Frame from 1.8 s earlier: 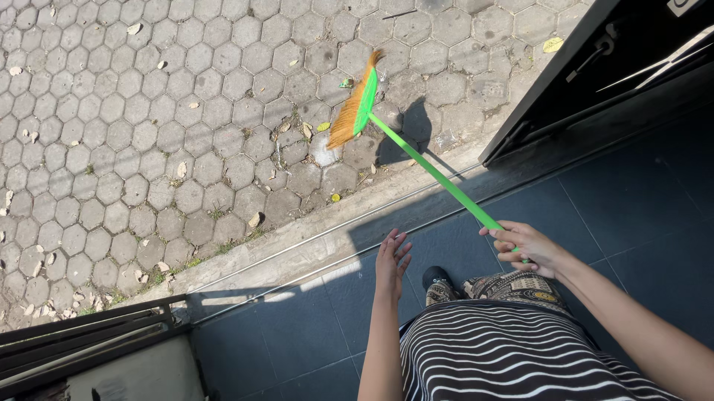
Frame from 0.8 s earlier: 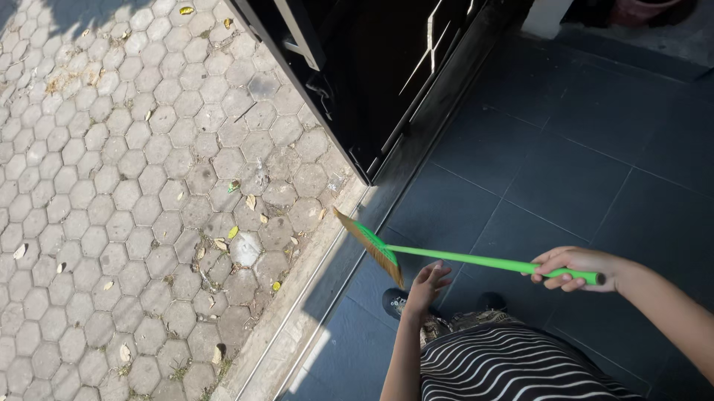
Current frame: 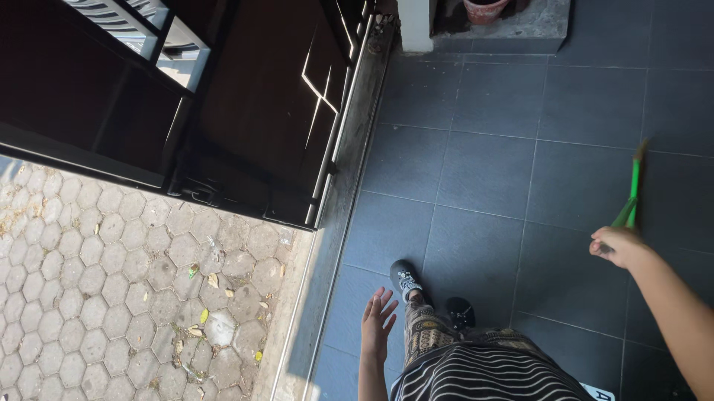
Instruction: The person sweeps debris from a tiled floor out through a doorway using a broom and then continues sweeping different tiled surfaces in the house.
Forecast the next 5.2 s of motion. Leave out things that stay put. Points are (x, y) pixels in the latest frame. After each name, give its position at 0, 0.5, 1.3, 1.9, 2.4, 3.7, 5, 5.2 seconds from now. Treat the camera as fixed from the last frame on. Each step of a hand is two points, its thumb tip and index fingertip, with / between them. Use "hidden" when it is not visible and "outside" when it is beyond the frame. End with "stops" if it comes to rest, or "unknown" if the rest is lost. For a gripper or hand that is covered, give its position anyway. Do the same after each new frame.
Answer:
green broom with straw bristles: (633, 200) (389, 185) (580, 76) (384, 53) (530, 14) outside outside outside
left hand: (376, 297)/(382, 289) (361, 228)/(369, 226) (335, 147)/(343, 150) (348, 86)/(355, 90) (357, 44)/(364, 49) (350, 22)/(359, 25) (342, 26)/(350, 29) (343, 24)/(351, 27)
right hand: (591, 234)/(600, 231) (450, 224)/(445, 227) (543, 121)/(557, 116) (438, 84)/(435, 92) (557, 50)/(568, 47) (436, 37)/(447, 39) (424, 7)/(426, 16) (401, 44)/(415, 44)

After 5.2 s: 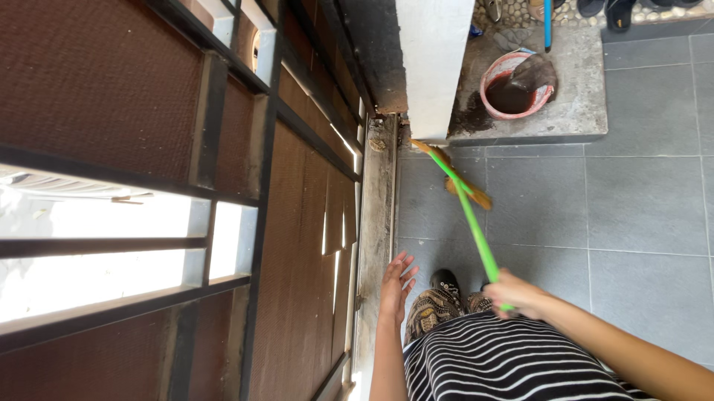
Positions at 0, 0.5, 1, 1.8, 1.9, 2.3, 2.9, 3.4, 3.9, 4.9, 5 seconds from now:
green broom with straw bristles: (469, 212) (439, 234) (704, 231) outside outside outside outside outside outside outside outside
left hand: (399, 263)/(405, 254) (414, 256)/(419, 247) (504, 232)/(505, 226) outside outside outside outside outside outside outside outside
right hand: (488, 296)/(497, 276) (562, 283)/(548, 288) outside outside outside outside outside outside outside outside outside

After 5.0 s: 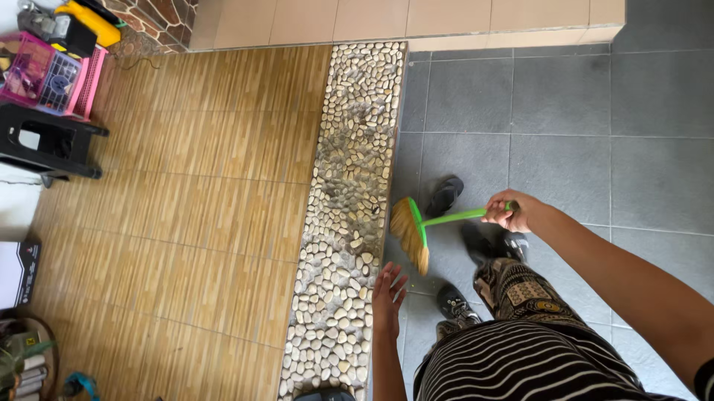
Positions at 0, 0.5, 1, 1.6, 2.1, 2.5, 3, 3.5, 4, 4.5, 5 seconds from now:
green broom with straw bristles: (443, 219) (454, 207) (496, 231) (535, 318) outside outside outside outside outside outside (699, 362)
left hand: (385, 276)/(390, 265) (401, 315)/(405, 304) (384, 316)/(388, 305) (479, 327)/(487, 319) outside outside outside outside outside outside outside
right hand: (489, 206)/(481, 219) (510, 208)/(499, 218) (555, 272)/(540, 274) (562, 394)/outside outside outside outside outside outside outside (619, 387)/(618, 376)

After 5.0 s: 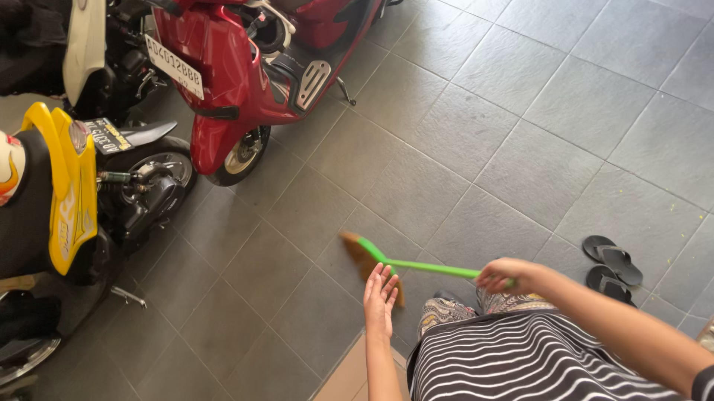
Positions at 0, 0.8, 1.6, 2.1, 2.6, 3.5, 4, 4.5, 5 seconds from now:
green broom with straw bristles: (418, 266) (409, 231) (552, 197) (455, 239) (540, 236) (516, 178) (568, 134) (518, 193) (636, 155)
left hand: (377, 276)/(381, 265) (374, 258)/(383, 249) (385, 247)/(393, 240) (414, 246)/(421, 242) (417, 238)/(423, 235) (432, 153)/(437, 156) (467, 147)/(470, 153) (512, 129)/(513, 135) (524, 120)/(523, 128)
right hand: (481, 277)/(474, 282) (444, 291)/(447, 291) (539, 245)/(537, 252) (494, 309)/(493, 313) (528, 292)/(529, 300) (548, 221)/(535, 222) (524, 206)/(531, 207) (556, 233)/(543, 233) (575, 199)/(579, 205)

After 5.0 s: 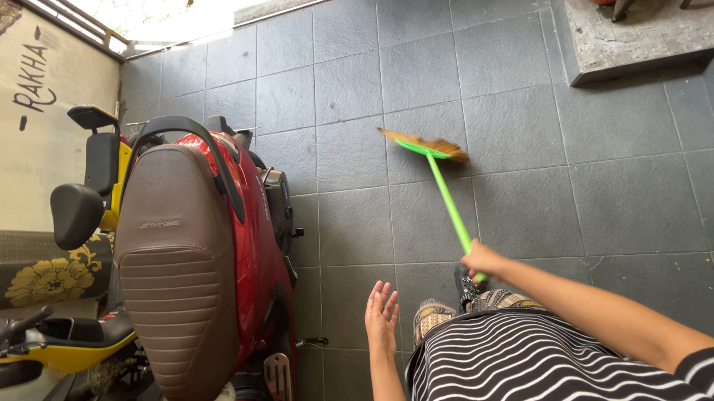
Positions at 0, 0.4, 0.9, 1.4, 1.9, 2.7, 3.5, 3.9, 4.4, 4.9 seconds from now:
green broom with straw bristles: (443, 187) (340, 248) (372, 185) (375, 145) (430, 235) outside (434, 191) (521, 286) (464, 259) (523, 221)
left hand: (376, 293)/(381, 283) (330, 258)/(336, 249) (289, 217)/(297, 213) (314, 194)/(324, 191) (356, 244)/(367, 241) (374, 282)/(386, 280) (341, 153)/(353, 155) (364, 120)/(376, 124) (386, 103)/(395, 107) (459, 129)/(466, 134)
right hand: (464, 262)/(469, 255) (384, 271)/(386, 271) (410, 192)/(403, 201) (388, 224)/(385, 225) (422, 325)/(429, 325) outside (418, 268)/(418, 271) (466, 315)/(469, 327) (424, 241)/(431, 249) (505, 293)/(499, 293)

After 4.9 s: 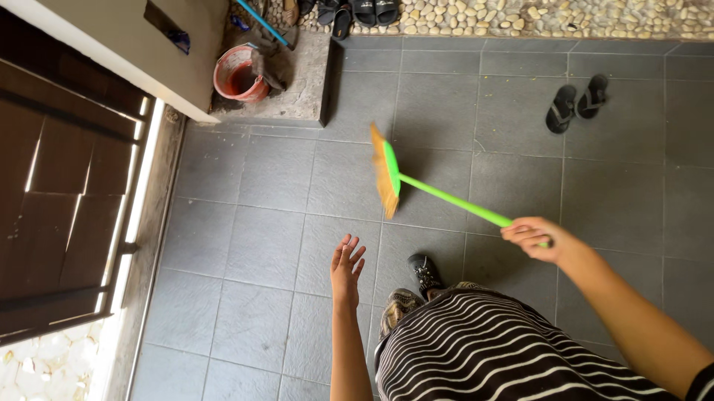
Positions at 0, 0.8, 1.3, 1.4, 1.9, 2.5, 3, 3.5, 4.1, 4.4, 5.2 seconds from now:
green broom with straw bristles: (437, 193) (464, 213) (373, 175) (388, 163) (344, 249) (217, 236) (274, 221) (149, 249) (190, 188) (143, 253) (130, 230)
left hand: (346, 245)/(350, 236) (352, 261)/(352, 251) (322, 280)/(325, 271) (311, 287)/(314, 277) (229, 330)/(237, 318) (171, 353)/(180, 342) (144, 366)/(154, 354) (98, 357)/(109, 347) (50, 324)/(65, 314) (28, 331)/(44, 321) (16, 305)/(33, 298)
right hand: (511, 224)/(509, 229) (449, 254)/(460, 250) (456, 192)/(452, 195) (461, 194)/(462, 196) (340, 278)/(348, 273) (278, 242)/(279, 244) (275, 247)/(279, 239) (184, 248)/(189, 244) (208, 223)/(207, 216) (146, 285)/(147, 280) (143, 287)/(142, 287)

